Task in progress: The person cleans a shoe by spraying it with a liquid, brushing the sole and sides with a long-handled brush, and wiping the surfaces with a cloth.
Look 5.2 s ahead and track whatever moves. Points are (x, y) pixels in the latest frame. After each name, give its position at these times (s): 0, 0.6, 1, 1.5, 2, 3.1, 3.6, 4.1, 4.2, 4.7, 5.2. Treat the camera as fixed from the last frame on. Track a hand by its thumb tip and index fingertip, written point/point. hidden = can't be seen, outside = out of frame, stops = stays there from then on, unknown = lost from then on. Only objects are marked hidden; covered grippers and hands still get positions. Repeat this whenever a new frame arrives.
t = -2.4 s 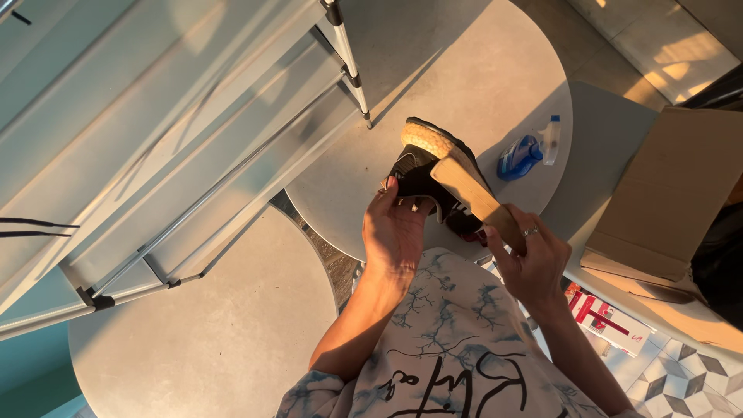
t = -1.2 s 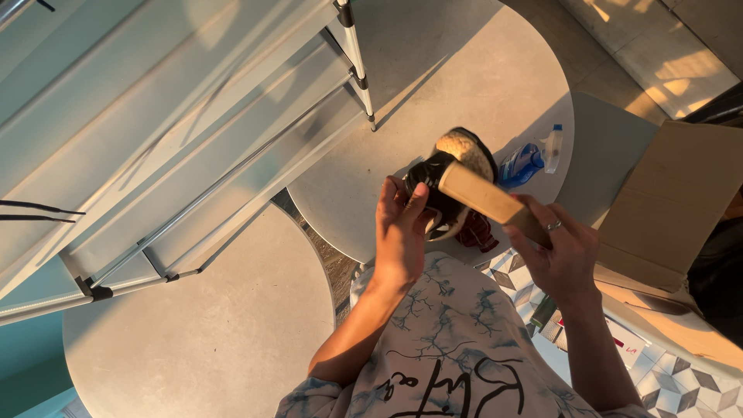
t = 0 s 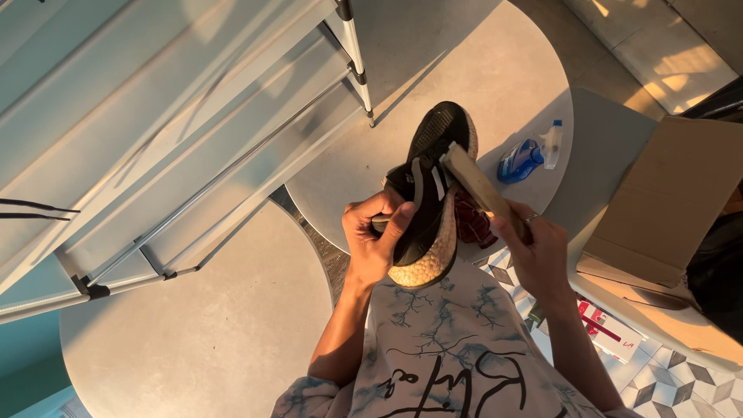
black sneaker with white stripes: (430, 195) (443, 202) (444, 206) (449, 210) (453, 213) (462, 208) (440, 212) (432, 188) (435, 184) (426, 169) (421, 178)
long-handled wooden brush: (488, 193) (493, 196) (507, 190) (516, 189) (514, 155) (490, 185) (535, 162) (484, 187) (469, 198) (490, 213) (476, 214)
left hand: (410, 204)/(390, 226) (417, 227)/(392, 247) (422, 242)/(393, 259) (435, 260)/(404, 273) (479, 302)/(472, 293) (491, 291)/(477, 293) (448, 178)/(434, 195) (408, 177)/(400, 188) (396, 181)/(399, 190) (369, 189)/(380, 182) (376, 173)/(398, 168)
right hand: (497, 220)/(503, 202) (501, 222)/(510, 202) (511, 215)/(519, 198) (522, 213)/(536, 192) (522, 176)/(546, 157) (507, 208)/(520, 179) (541, 197)/(568, 184) (491, 218)/(515, 201) (475, 227)/(496, 211) (480, 233)/(483, 235) (472, 237)/(482, 233)

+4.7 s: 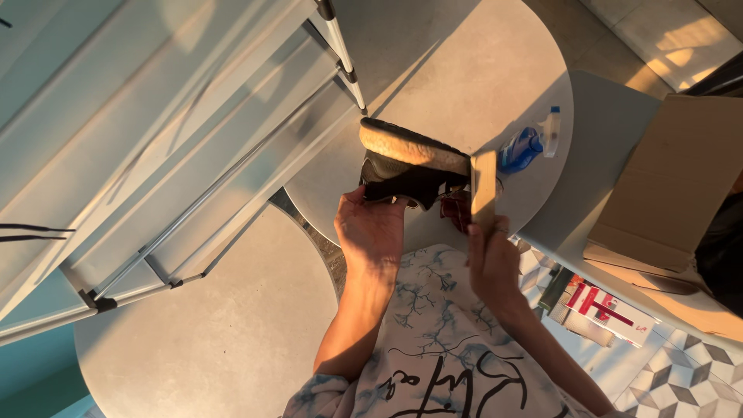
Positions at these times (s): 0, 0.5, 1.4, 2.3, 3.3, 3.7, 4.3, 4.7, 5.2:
black sneaker with white stripes: (412, 165) (409, 173) (402, 169) (412, 170) (409, 166) (403, 168) (381, 162) (411, 187) (419, 199)
long-handled wooden brush: (482, 203) (468, 205) (471, 202) (474, 203) (498, 193) (502, 186) (471, 212) (473, 205) (470, 191)
left hand: (357, 188)/(367, 181) (363, 172)/(385, 166) (353, 178)/(370, 167) (364, 185)/(381, 164) (351, 184)/(371, 162) (348, 182)/(365, 168) (326, 188)/(348, 181) (370, 189)/(371, 187) (394, 209)/(388, 204)
right hand: (473, 225)/(477, 226) (466, 228)/(476, 224) (467, 232)/(467, 234) (463, 230)/(467, 243) (488, 218)/(485, 223) (494, 212)/(495, 216) (483, 230)/(499, 209) (489, 219)/(489, 208) (487, 211)/(492, 197)

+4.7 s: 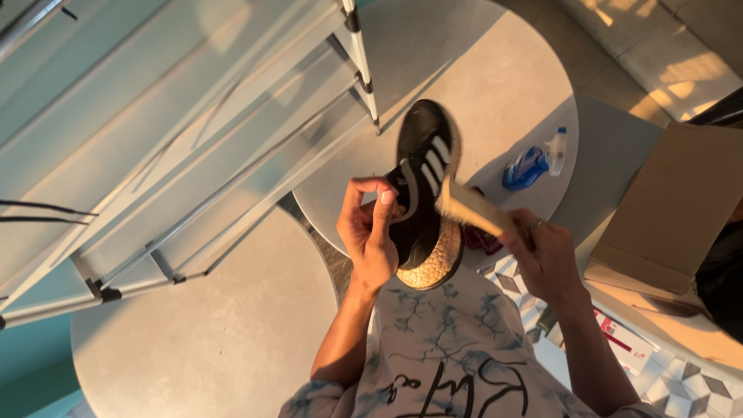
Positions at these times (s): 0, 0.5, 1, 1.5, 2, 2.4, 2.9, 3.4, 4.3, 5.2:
black sneaker with white stripes: (427, 194) (435, 206) (437, 216) (446, 223) (453, 246) (440, 205) (425, 187) (444, 206) (450, 221) (448, 222)
long-handled wooden brush: (485, 216) (483, 202) (501, 173) (520, 151) (469, 146) (529, 155) (521, 209) (505, 198) (502, 212) (516, 180)
left hand: (388, 193)/(388, 192) (409, 214)/(404, 210) (412, 225)/(403, 215) (430, 245)/(416, 223) (438, 313)/(445, 291) (404, 209)/(399, 178) (441, 190)/(375, 176) (427, 186)/(415, 171) (454, 253)/(417, 179) (453, 257)/(412, 190)
right hand: (501, 231)/(500, 220) (499, 222)/(504, 210) (513, 194)/(519, 199) (536, 173)/(543, 181) (494, 210)/(490, 186) (487, 211)/(514, 203) (470, 248)/(482, 238) (513, 218)/(534, 208) (513, 230)/(530, 211) (521, 200)/(542, 193)

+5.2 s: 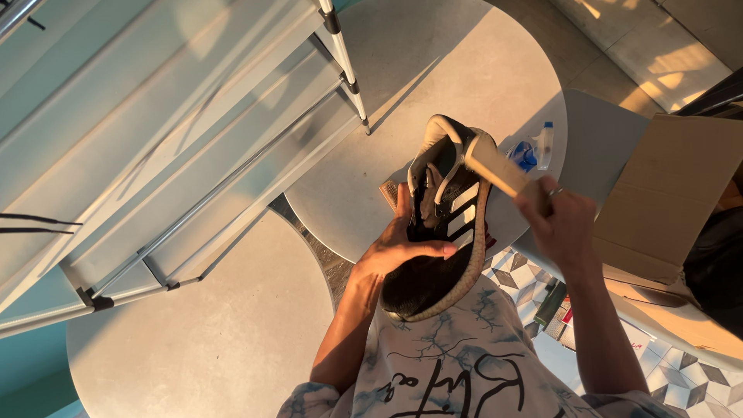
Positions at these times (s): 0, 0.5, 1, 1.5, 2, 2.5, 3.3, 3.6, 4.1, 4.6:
black sneaker with white stripes: (441, 218) (442, 220) (440, 225) (418, 235) (327, 237) (336, 232) (343, 196) (352, 187) (387, 202) (422, 217)
long-handled wooden brush: (509, 175) (510, 200) (500, 180) (498, 150) (440, 200) (419, 181) (424, 159) hidden hidden hidden
small wooden block brush: (390, 194) (390, 194) (390, 194) (390, 194) (390, 194) (390, 194) (386, 163) (386, 160) (355, 216) (405, 216)
left hand: (446, 253)/(406, 187) (446, 251)/(406, 184) (441, 255)/(404, 190) (421, 268)/(395, 193) (350, 251)/(306, 229) (354, 244)/(309, 214) (356, 210)/(323, 176) (368, 214)/(322, 156) (369, 185)/(376, 171) (421, 208)/(412, 188)
right hand: (514, 196)/(535, 188) (515, 219)/(530, 207) (504, 199)/(524, 201) (504, 175)/(520, 177) (454, 220)/(450, 216) (423, 186)/(427, 178) (397, 188)/(413, 171) (403, 192)/(413, 179) (425, 234)/(410, 203) (445, 209)/(445, 175)

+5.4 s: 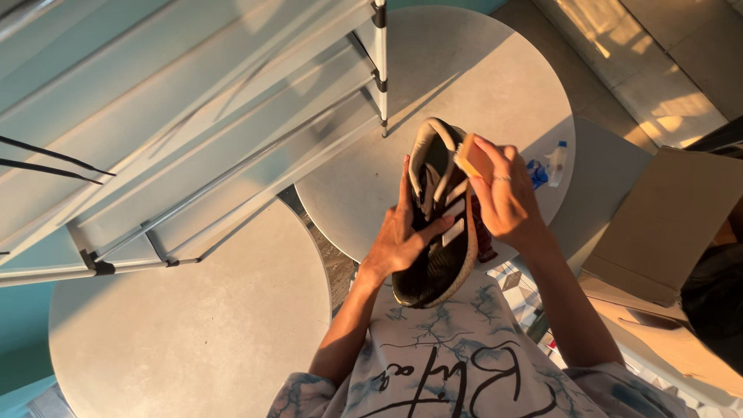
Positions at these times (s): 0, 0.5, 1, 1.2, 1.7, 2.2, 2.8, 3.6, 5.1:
black sneaker with white stripes: (438, 214) (432, 214) (435, 225) (432, 219) (438, 222) (435, 213) (437, 217) (437, 215) (394, 182)
small wooden block brush: (474, 158) (466, 197) (461, 181) (463, 192) (463, 179) (475, 162) (465, 170) (480, 152) hidden
left hand: (451, 220)/(403, 153) (443, 217)/(398, 149) (445, 230)/(402, 162) (442, 222)/(394, 158) (451, 229)/(412, 160) (445, 217)/(402, 152) (453, 226)/(410, 152) (450, 223)/(410, 154) (427, 201)/(416, 202)
right hand: (477, 176)/(481, 142) (476, 217)/(473, 183) (473, 197)/(472, 167) (473, 211)/(471, 179) (474, 195)/(471, 167) (485, 186)/(484, 153) (474, 189)/(471, 159) (485, 176)/(488, 141) (488, 186)/(504, 162)

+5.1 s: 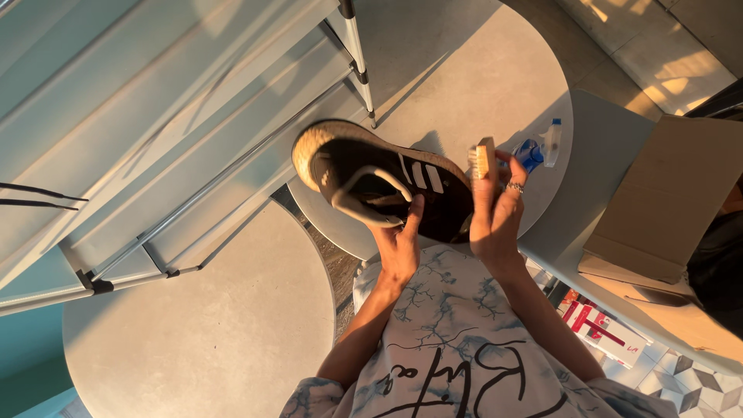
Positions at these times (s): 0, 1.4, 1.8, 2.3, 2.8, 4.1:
black sneaker with white stripes: (385, 182) (470, 216) (467, 192) (455, 195) stops
small wooden block brush: hidden (523, 128) (467, 190) (492, 152) (447, 190) (489, 163)
left hand: (420, 200)/(410, 201) (460, 223)/(433, 198) (465, 246)/(421, 188) (462, 232)/(415, 195) (463, 232)/(420, 197) (458, 236)/(418, 200)
right hand: (483, 180)/(498, 154) (499, 155)/(528, 98) (457, 210)/(474, 170) (477, 169)/(488, 138) (437, 208)/(440, 183) (470, 181)/(479, 154)

